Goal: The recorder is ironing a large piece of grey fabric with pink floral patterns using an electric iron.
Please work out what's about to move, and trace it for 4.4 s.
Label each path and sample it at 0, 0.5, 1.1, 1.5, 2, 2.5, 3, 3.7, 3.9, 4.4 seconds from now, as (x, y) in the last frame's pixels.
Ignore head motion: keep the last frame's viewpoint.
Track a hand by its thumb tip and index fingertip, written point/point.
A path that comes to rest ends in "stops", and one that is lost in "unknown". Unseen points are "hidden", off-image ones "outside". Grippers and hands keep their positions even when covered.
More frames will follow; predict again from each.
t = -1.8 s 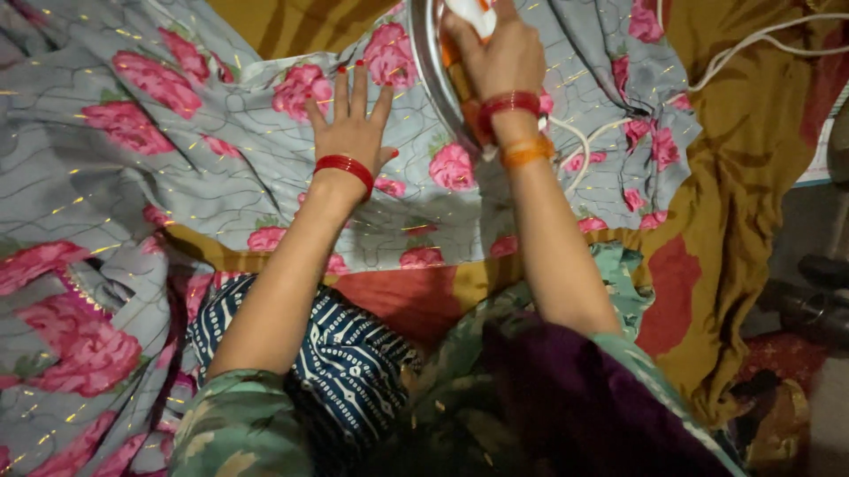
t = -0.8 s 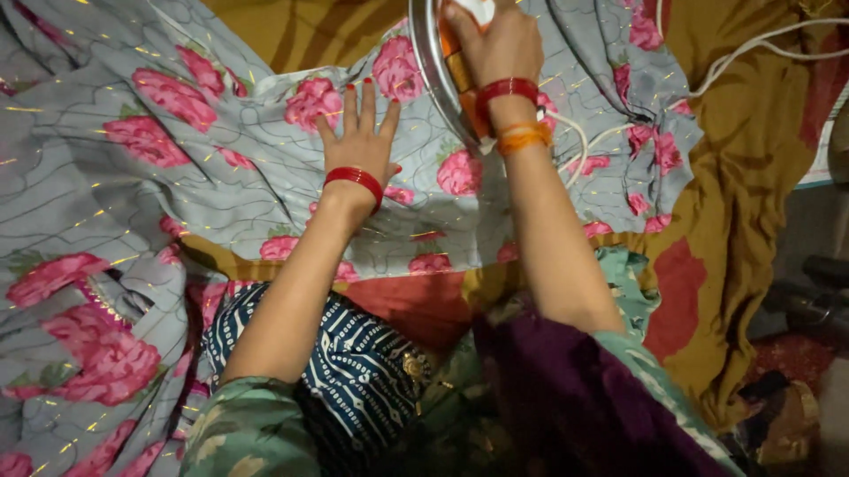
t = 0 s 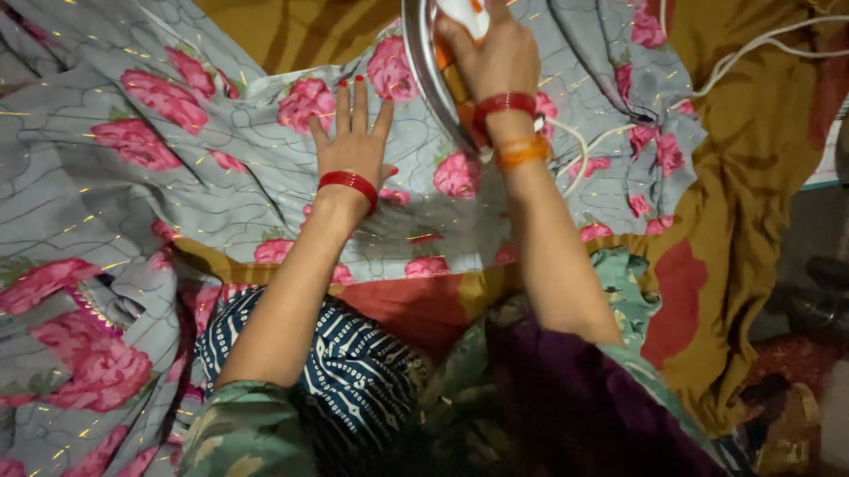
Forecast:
white and orange electric iron: (456, 61) (450, 122) (425, 60) (449, 133) (460, 53) (495, 107) (509, 49) (511, 57) (516, 41) (506, 94)
left hand: (391, 173)/(386, 98) (390, 173)/(385, 97) (389, 175)/(378, 92) (394, 165)/(379, 93) (394, 165)/(379, 93) (396, 180)/(382, 93) (392, 189)/(388, 97) (402, 182)/(410, 115) stops
right hand: (438, 22)/(481, 11) (434, 100)/(476, 89) (404, 30)/(444, 16) (431, 114)/(474, 112) (442, 9)/(487, 17) (482, 74)/(522, 78) (507, 6)/(544, 15) (508, 10)/(544, 10) outside (498, 59)/(535, 60)

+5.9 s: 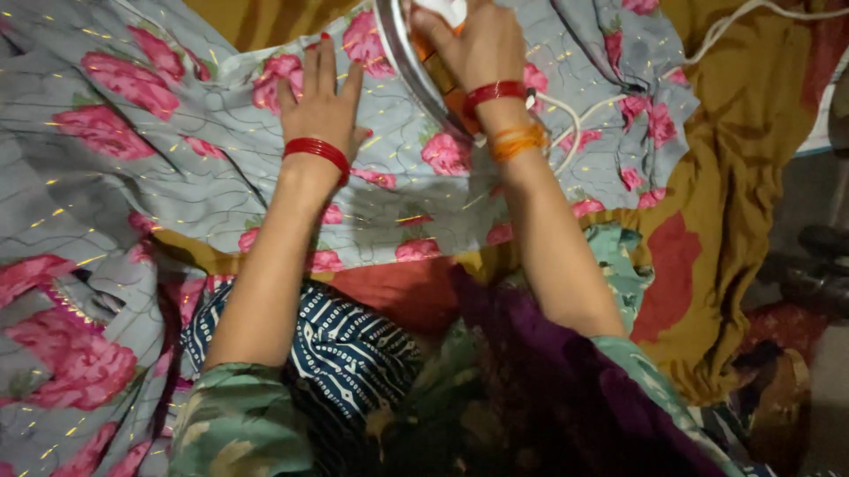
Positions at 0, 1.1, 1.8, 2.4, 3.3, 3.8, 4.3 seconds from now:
white and orange electric iron: (435, 50) (393, 116) (358, 109) (334, 56) (399, 52) (435, 90) hidden
left hand: (368, 137)/(354, 63) (206, 74)/(189, 41) (296, 125)/(259, 64) (318, 145)/(263, 63) (352, 156)/(323, 63) (371, 147)/(346, 58) (375, 166)/(360, 61)
right hand: (416, 16)/(459, 6) (372, 113)/(414, 90) (334, 103)/(374, 73) (300, 36)/(346, 16) (379, 7)/(420, 17) (416, 59)/(461, 52) unknown

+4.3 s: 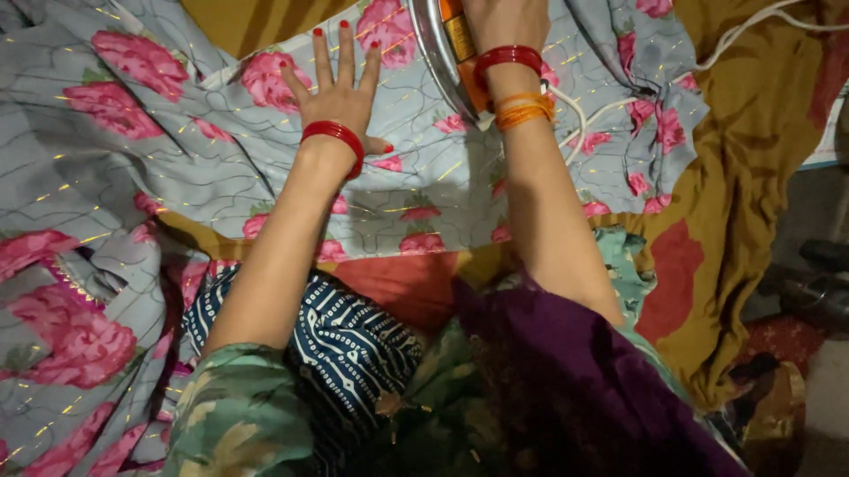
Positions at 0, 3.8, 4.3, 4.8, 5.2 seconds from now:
white and orange electric iron: hidden hidden (405, 60) (399, 63) (409, 77)
left hand: (382, 155)/(372, 47) (368, 131)/(352, 51) (353, 123)/(325, 40) stops

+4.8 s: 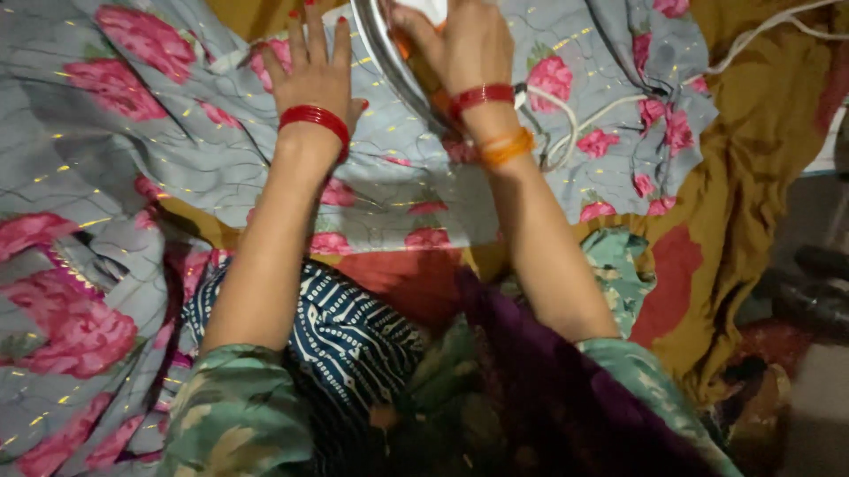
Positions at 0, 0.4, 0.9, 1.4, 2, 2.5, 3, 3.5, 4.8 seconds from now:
white and orange electric iron: (417, 48) (426, 63) (452, 39) (495, 55) (515, 56) (531, 24) (543, 63) (553, 22) (505, 45)
left hand: (362, 110)/(338, 22) (364, 106)/(341, 17) (365, 109)/(344, 19) (366, 109)/(345, 16) (375, 120)/(354, 19) (378, 123)/(357, 22) (373, 120)/(359, 22) (375, 121)/(361, 22) (373, 124)/(363, 30)
right hand: (395, 15)/(445, 12) (407, 39)/(455, 30) (444, 0)/(484, 5) (483, 12)/(527, 12) (516, 5)/(555, 5) outside/(556, 6) (547, 12)/(584, 17) outside/(589, 3) (494, 11)/(537, 8)

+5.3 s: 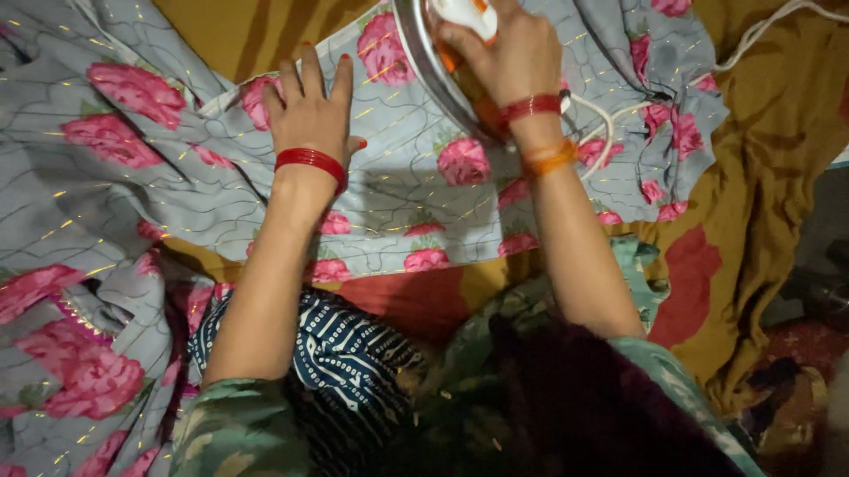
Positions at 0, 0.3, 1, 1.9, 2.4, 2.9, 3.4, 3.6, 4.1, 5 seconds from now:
white and orange electric iron: (459, 58) (459, 42) (486, 187) (548, 187) (581, 182) (566, 182) (570, 111) (567, 121) (590, 105) (550, 106)
grey fabric with pink flowers: (263, 186) (263, 186) (272, 186) hidden hidden (245, 217) (263, 220) (270, 218) (292, 218) (287, 217)
left hand: (358, 147)/(342, 57) (354, 119)/(331, 37) (341, 97)/(315, 83) unknown
right hand: (441, 28)/(483, 5) outside/(484, 4) (470, 179)/(508, 166) (543, 179)/(580, 177) (571, 187)/(593, 173) (563, 186)/(586, 170) (555, 113)/(594, 98) (560, 114)/(594, 108) (590, 89)/(623, 78) (557, 77)/(581, 80)

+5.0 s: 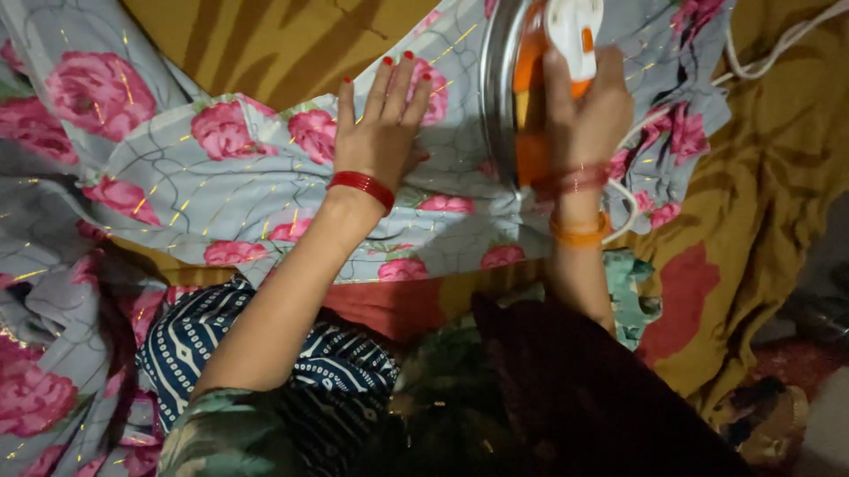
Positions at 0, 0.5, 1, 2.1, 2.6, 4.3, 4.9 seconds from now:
white and orange electric iron: (547, 87) (544, 48) (505, 59) (500, 67) (493, 103) hidden (465, 84)
grey fabric with pink flowers: (252, 193) (254, 190) (254, 190) (245, 185) (240, 191) stops
left hand: (421, 159)/(424, 78) (378, 179)/(367, 100) (384, 165)/(357, 99) (341, 103)/(327, 103) (341, 107)/(334, 106) (334, 101)/(319, 101) (327, 94)/(311, 91)
right hand: (556, 54)/(584, 59) (549, 2)/outside (498, 5)/(547, 10) (502, 8)/(521, 17) (507, 45)/(522, 57) unknown

